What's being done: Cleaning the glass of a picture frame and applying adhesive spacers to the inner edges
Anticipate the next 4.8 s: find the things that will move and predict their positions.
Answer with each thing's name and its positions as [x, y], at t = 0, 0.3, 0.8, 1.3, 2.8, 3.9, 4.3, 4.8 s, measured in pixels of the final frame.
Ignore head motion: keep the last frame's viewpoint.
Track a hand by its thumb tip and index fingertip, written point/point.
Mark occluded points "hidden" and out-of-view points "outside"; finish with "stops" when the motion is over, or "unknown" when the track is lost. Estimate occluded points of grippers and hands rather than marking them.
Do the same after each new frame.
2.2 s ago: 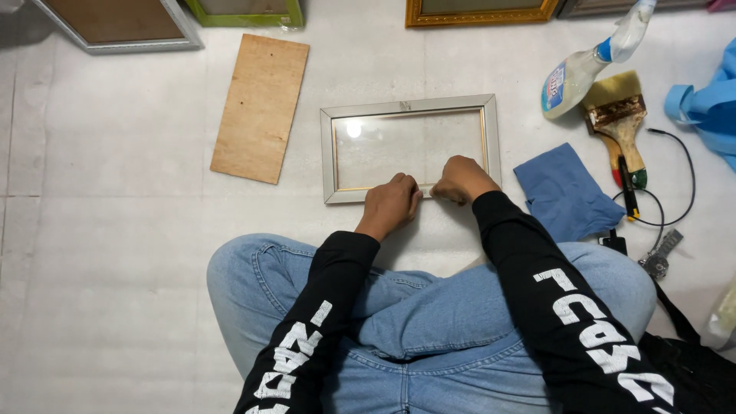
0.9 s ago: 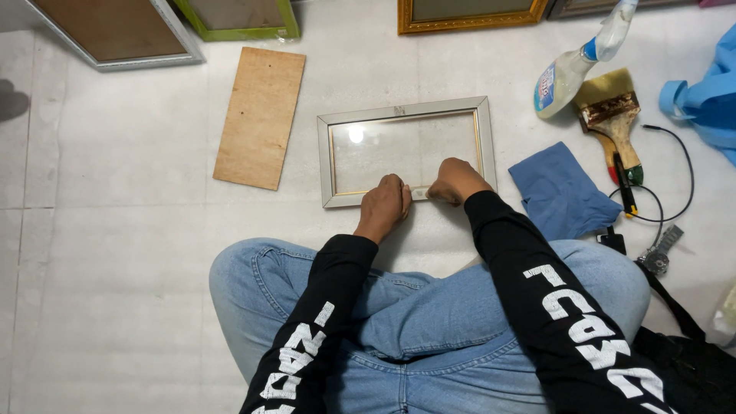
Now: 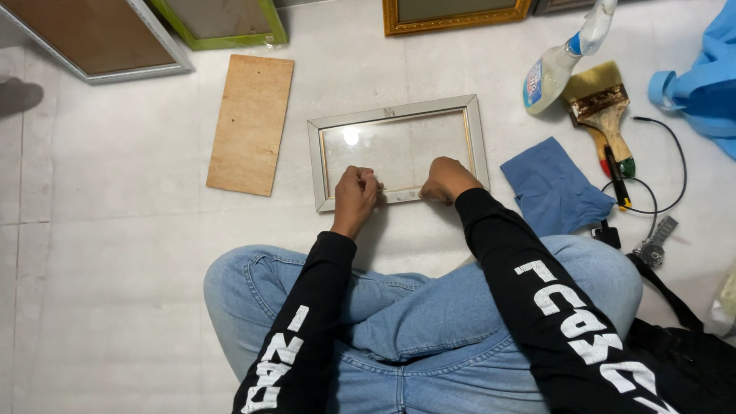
small crumpled white tissue: hidden hidden [435, 126] [420, 129] hidden hidden hidden hidden
left hand: [370, 177]/[370, 179] [387, 186]/[393, 185] [412, 190]/[400, 189] [381, 148]/[385, 139] [376, 138]/[390, 138] [381, 137]/[392, 137] [380, 139]/[393, 138] [380, 143]/[390, 141]
right hand: [424, 196]/[439, 191] [434, 185]/[443, 182] [442, 132]/[432, 125] [424, 129]/[412, 128] [387, 137]/[384, 130] [443, 64]/[434, 64] [685, 74]/[656, 115] [718, 178]/outside

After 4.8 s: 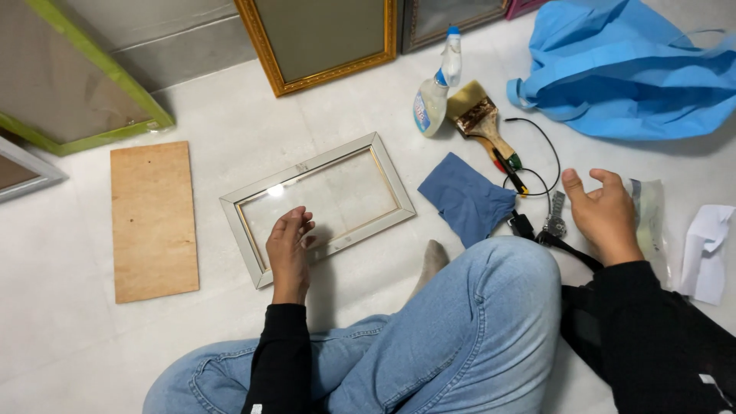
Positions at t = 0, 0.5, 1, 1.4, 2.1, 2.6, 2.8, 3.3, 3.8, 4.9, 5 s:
small crumpled white tissue: hidden [436, 175] [297, 190] [304, 202] [301, 200] [298, 202] [298, 202] [299, 202] [299, 207] [365, 145] [363, 145]
left hand: [295, 214]/[305, 208] [223, 220]/[217, 197] [290, 206]/[285, 189] [294, 203]/[298, 199] [293, 205]/[291, 193] [288, 202]/[291, 197] [286, 200]/[289, 197] [289, 201]/[294, 201] [295, 208]/[288, 201] [242, 238]/[213, 207] [241, 238]/[214, 207]
right hand: [568, 172]/[596, 179] [446, 146]/[440, 165] [305, 192]/[301, 176] [307, 207]/[303, 185] [304, 192]/[304, 187] [304, 205]/[301, 192] [302, 203]/[300, 190] [307, 201]/[301, 195] [305, 209]/[304, 206] [366, 152]/[367, 147] [365, 152]/[366, 149]

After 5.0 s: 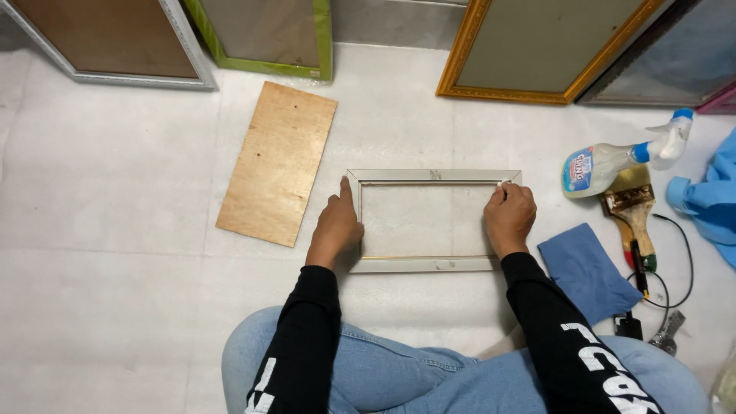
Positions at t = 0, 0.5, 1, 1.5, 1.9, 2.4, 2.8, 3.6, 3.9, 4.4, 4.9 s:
small crumpled white tissue: [501, 184] [366, 189] [504, 188] [427, 191] [362, 194] hidden hidden hidden hidden hidden hidden
right hand: [501, 191]/[501, 188] [367, 198]/[368, 196] [504, 196]/[509, 197] [362, 191]/[360, 190] [366, 201]/[362, 197] [362, 229]/[363, 226] [504, 246]/[509, 245] [510, 248]/[508, 249] [366, 256]/[365, 259] [508, 233]/[509, 236] [506, 195]/[508, 199]

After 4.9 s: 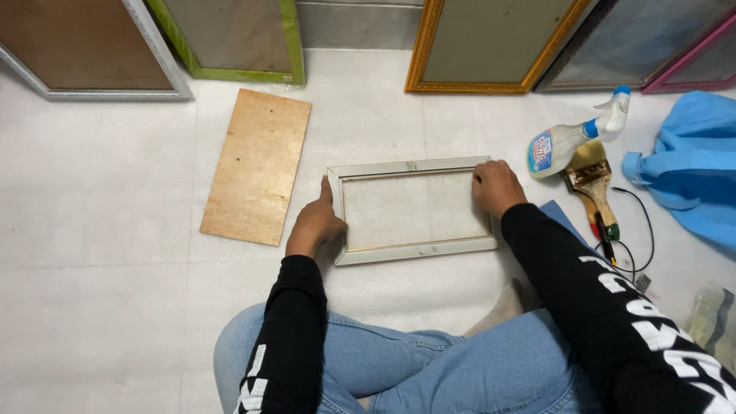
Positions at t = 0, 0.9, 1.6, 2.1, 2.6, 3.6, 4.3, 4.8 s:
small crumpled white tissue: hidden [482, 220] [479, 165] hidden hidden hidden hidden hidden
left hand: [342, 228]/[323, 184] [414, 230]/[420, 205] [446, 210]/[450, 197] [445, 190]/[447, 183] [452, 163]/[452, 163] [449, 222]/[451, 221] [471, 231]/[473, 231] [354, 207]/[354, 211]
right hand: [478, 181]/[480, 184] [406, 234]/[403, 231] [424, 201]/[427, 211] [429, 187]/[430, 200] [470, 155]/[466, 164] [474, 166]/[468, 173] [543, 140]/[511, 151] [596, 128]/[552, 135]

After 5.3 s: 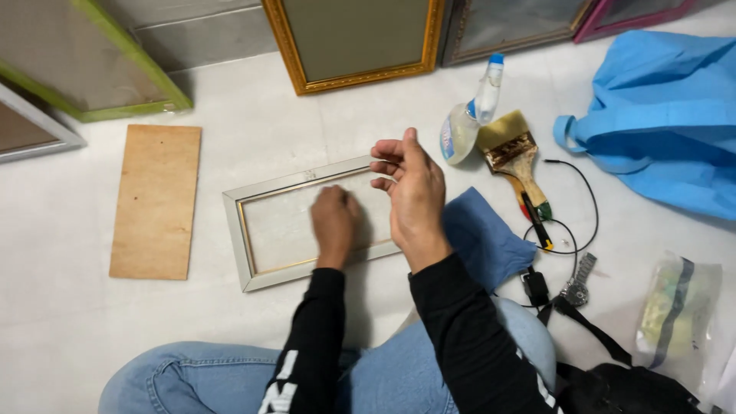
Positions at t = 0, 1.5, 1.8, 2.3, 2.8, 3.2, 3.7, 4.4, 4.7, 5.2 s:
left hand: [349, 198]/[345, 201] [305, 209]/[303, 214] [381, 187]/[377, 189] [386, 243]/[385, 240] [283, 255]/[279, 256] [386, 241]/[384, 244] [276, 231]/[274, 233] [254, 223]/[246, 223] [324, 212]/[321, 204] [299, 207]/[299, 205]
right hand: [415, 129]/[382, 145] [447, 129]/[416, 143] [450, 127]/[419, 141] [448, 130]/[419, 144] [439, 136]/[412, 150] stops

